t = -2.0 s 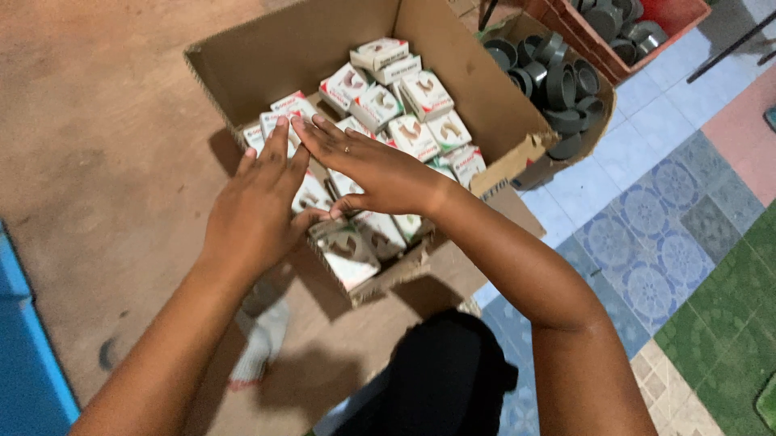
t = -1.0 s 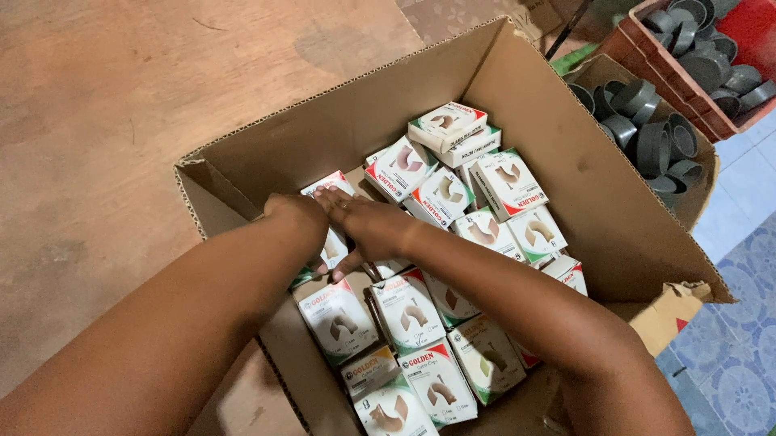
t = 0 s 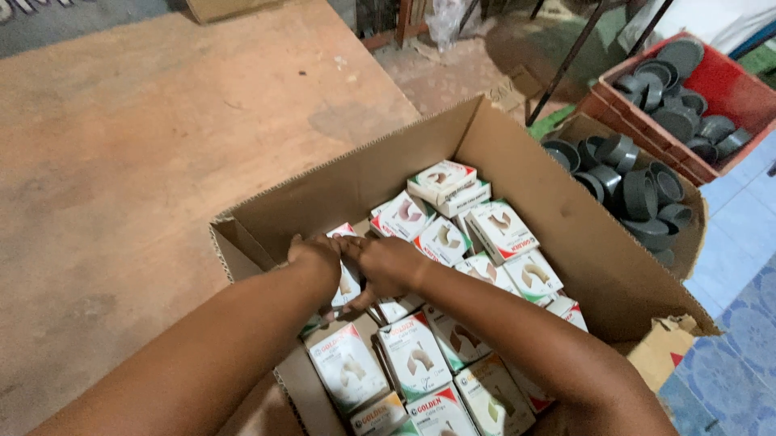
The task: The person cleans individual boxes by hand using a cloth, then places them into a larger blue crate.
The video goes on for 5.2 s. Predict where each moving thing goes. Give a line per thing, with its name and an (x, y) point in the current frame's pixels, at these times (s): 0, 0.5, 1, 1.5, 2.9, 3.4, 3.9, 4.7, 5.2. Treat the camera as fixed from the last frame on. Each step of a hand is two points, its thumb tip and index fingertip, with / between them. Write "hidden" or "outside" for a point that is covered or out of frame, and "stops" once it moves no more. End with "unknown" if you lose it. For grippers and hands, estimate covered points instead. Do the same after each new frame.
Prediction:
small white Golden cable clips box: (343, 283) (346, 275) outside outside outside outside outside outside outside
left hand: (316, 299)/(332, 237) (323, 307)/(324, 252) outside/(229, 426) outside outside outside outside outside outside
right hand: (347, 311)/(340, 244) (354, 303)/(350, 241) outside/(246, 425) outside outside outside outside outside outside

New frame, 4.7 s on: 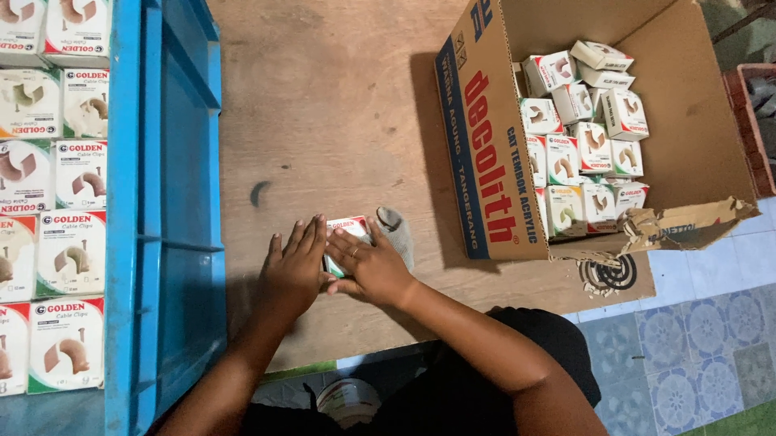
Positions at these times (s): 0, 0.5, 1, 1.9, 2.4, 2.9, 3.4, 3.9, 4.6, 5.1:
left hand: (332, 279)/(321, 221) (335, 277)/(325, 230) (334, 277)/(327, 230) (338, 280)/(330, 229) (338, 281)/(330, 228) (340, 286)/(329, 225) (337, 282)/(334, 230) stops
right hand: (329, 292)/(327, 246) (347, 264)/(351, 226) (340, 309)/(335, 263) (354, 327)/(350, 279) (340, 317)/(341, 267) (338, 294)/(338, 237) (354, 303)/(354, 249) (368, 309)/(365, 266) (360, 323)/(350, 282) (346, 333)/(334, 285)

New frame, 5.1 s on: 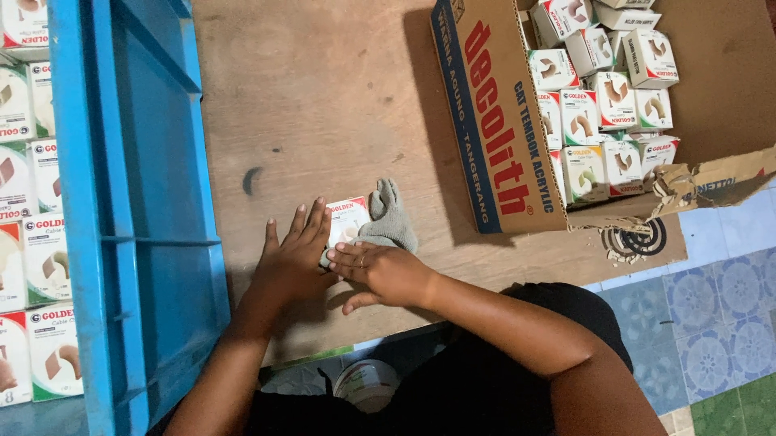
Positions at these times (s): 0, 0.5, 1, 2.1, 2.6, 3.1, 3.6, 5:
grey cloth glove rag: (388, 222) (395, 204) (401, 207) (396, 204) (390, 210) (399, 208) (396, 201) (390, 212)
right hand: (347, 315)/(332, 266) (335, 268)/(335, 215) (343, 283)/(350, 223) (334, 276)/(331, 216) (345, 306)/(335, 252) (374, 298)/(361, 256) (347, 284)/(338, 234) (338, 304)/(336, 257)

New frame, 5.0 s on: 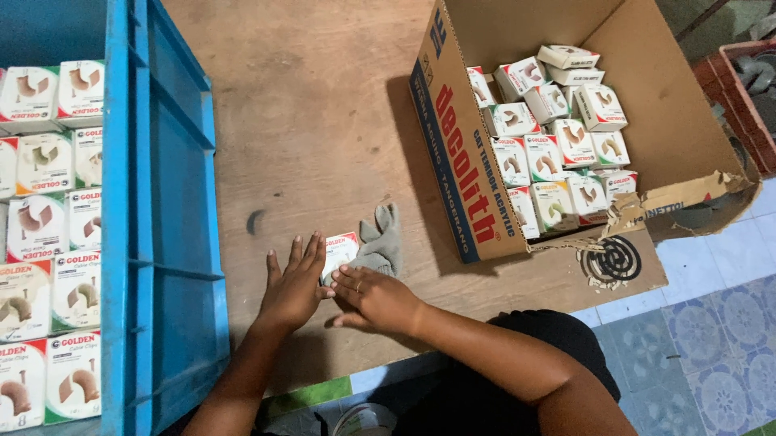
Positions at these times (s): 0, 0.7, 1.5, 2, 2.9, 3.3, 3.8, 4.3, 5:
small white Golden cable clips box: (341, 257) (338, 267) (324, 258) (335, 251) (330, 264) (333, 263) (331, 259) (326, 266) (322, 267)
grey cloth glove rag: (380, 242) (397, 229) (397, 229) (397, 229) (397, 229) (394, 240) (378, 234) stops
left hand: (333, 289)/(320, 240) (331, 290)/(327, 239) (326, 282)/(325, 231) (318, 267)/(327, 233) (330, 297)/(333, 251) (333, 293)/(324, 246) (329, 292)/(321, 245) (322, 292)/(302, 235) (318, 291)/(302, 236)
right hand: (335, 325)/(333, 284) (357, 289)/(334, 239) (351, 292)/(323, 258) (350, 259)/(339, 241) (358, 268)/(356, 253) (380, 241)/(371, 235) (342, 287)/(331, 276) (322, 303)/(316, 257) (317, 301)/(316, 257)

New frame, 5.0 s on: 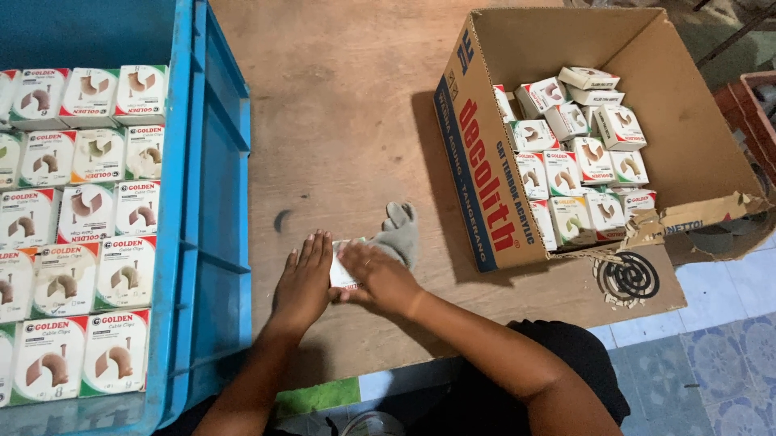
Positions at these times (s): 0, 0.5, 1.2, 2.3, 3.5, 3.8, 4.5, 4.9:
grey cloth glove rag: (396, 237) (395, 237) (380, 241) (387, 233) (381, 239) (384, 235) (379, 239) (376, 239)
left hand: (339, 290)/(326, 236) (344, 293)/(328, 239) (344, 309)/(332, 241) (338, 295)/(321, 230) stops
right hand: (339, 298)/(339, 256) (344, 288)/(343, 258) (346, 320)/(338, 297) (337, 300)/(337, 248) (335, 317)/(330, 265) (331, 308)/(331, 251) (346, 308)/(351, 292) (341, 319)/(327, 287)

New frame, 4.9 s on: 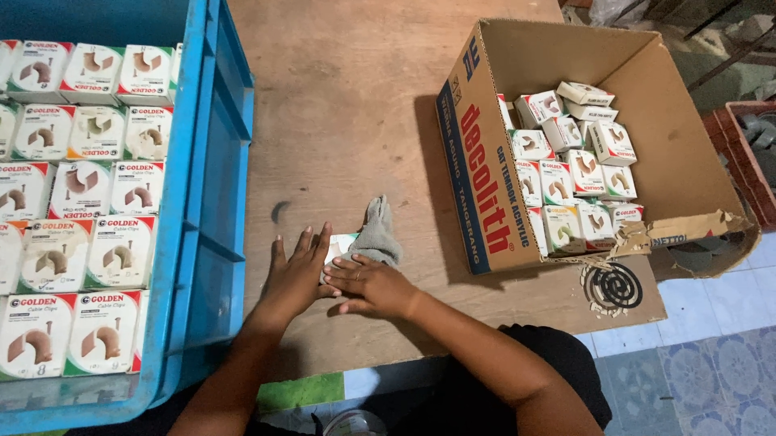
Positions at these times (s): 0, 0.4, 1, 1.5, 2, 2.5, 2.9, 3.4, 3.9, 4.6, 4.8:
grey cloth glove rag: (377, 235) (389, 223) (378, 234) (380, 232) (381, 237) (389, 224) (382, 234) (376, 237) (383, 228) (381, 223) (373, 228)
left hand: (333, 290)/(325, 224) (334, 290)/(323, 224) (335, 290)/(324, 224) (337, 289)/(325, 224) (336, 291)/(328, 231) (335, 293)/(328, 229) (342, 291)/(333, 237) (340, 299)/(332, 238) (343, 291)/(332, 236) stops
right hand: (337, 312)/(325, 280) (342, 286)/(344, 246) (340, 307)/(342, 290) (351, 293)/(348, 283) (333, 310)/(334, 256) (342, 282)/(347, 238) (343, 293)/(345, 279) (338, 302)/(336, 277) (342, 285)/(342, 252) (344, 285)/(341, 253) (354, 300)/(352, 284)

